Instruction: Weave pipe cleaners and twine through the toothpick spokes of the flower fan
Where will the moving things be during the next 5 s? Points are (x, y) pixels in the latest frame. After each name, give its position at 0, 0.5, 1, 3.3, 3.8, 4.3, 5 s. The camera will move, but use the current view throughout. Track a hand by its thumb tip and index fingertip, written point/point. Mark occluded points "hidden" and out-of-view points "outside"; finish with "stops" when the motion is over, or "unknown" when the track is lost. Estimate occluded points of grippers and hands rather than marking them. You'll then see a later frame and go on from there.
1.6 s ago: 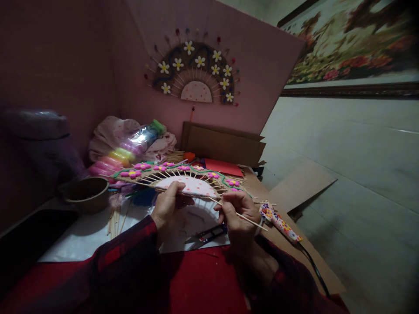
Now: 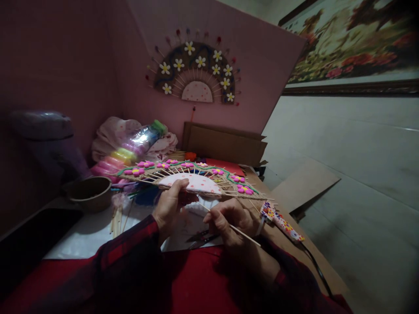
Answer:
fan with pink flowers and wooden spokes: (190, 177) (193, 172) (206, 147) hidden hidden (218, 149) (219, 150)
thin wooden skewer: (232, 228) (233, 232) (254, 202) hidden hidden hidden hidden
left hand: (191, 180)/(192, 186) (194, 179)/(196, 186) (203, 176)/(209, 179) (203, 201)/(204, 209) (205, 192)/(198, 188) (200, 188)/(196, 202) (210, 175)/(210, 179)
right hand: (214, 212)/(213, 219) (226, 224)/(198, 221) (229, 196)/(225, 206) unknown

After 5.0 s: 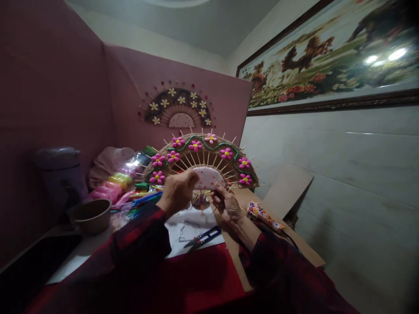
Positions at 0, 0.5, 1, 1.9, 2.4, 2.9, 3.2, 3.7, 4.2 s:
fan with pink flowers and wooden spokes: (203, 162) hidden hidden (204, 162) (210, 160) stops

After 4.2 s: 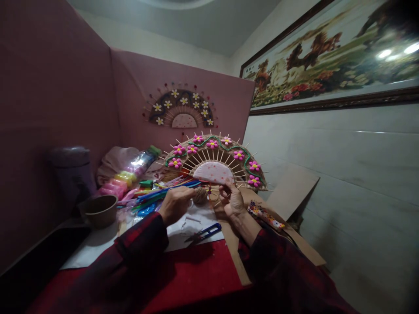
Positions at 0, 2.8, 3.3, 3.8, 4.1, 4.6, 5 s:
left hand: (191, 195)/(190, 201) (199, 201)/(196, 209) (195, 201)/(194, 206) (199, 184)/(201, 184) (205, 158)/(206, 156) (210, 168)/(210, 169) (242, 287)/(243, 288)

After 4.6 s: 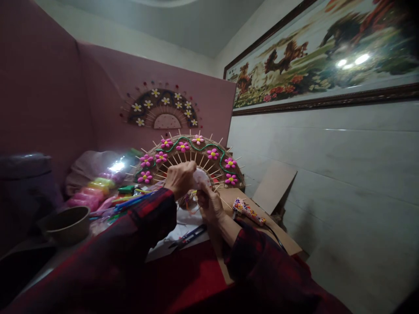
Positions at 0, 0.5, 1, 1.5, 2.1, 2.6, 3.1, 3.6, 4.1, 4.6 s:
left hand: (193, 171)/(193, 171) (226, 289)/(227, 289) outside (171, 165)/(174, 166) (202, 217)/(200, 222) (204, 210)/(196, 221) (183, 199)/(180, 205) (217, 246)/(213, 250) (187, 193)/(188, 198) (179, 167)/(176, 174)

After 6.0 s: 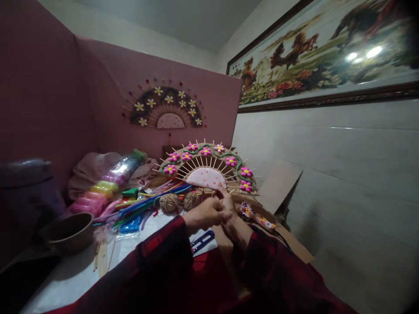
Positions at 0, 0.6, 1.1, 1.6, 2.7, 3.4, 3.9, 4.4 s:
fan with pink flowers and wooden spokes: (207, 167) (202, 166) (198, 166) (199, 165) (201, 167) (201, 167) hidden hidden
left hand: (233, 216)/(223, 222) (205, 192)/(204, 193) (214, 171)/(216, 168) (210, 178)/(213, 178) (201, 175)/(201, 178) (206, 178)/(204, 182) (242, 207)/(230, 217) (215, 181)/(207, 190)
right hand: (219, 181)/(217, 178) (215, 181)/(210, 185) (210, 186)/(211, 192) (209, 186)/(213, 196) (212, 185)/(209, 182) (213, 184)/(210, 181) unknown

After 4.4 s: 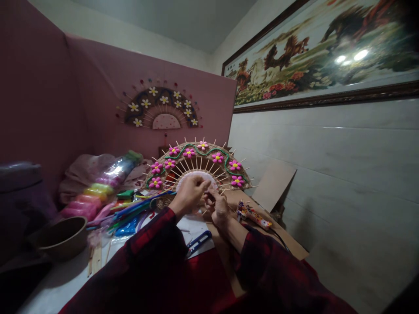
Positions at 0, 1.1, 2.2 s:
left hand: (211, 181)/(204, 191) (198, 195)/(189, 199) (205, 203)/(204, 204)

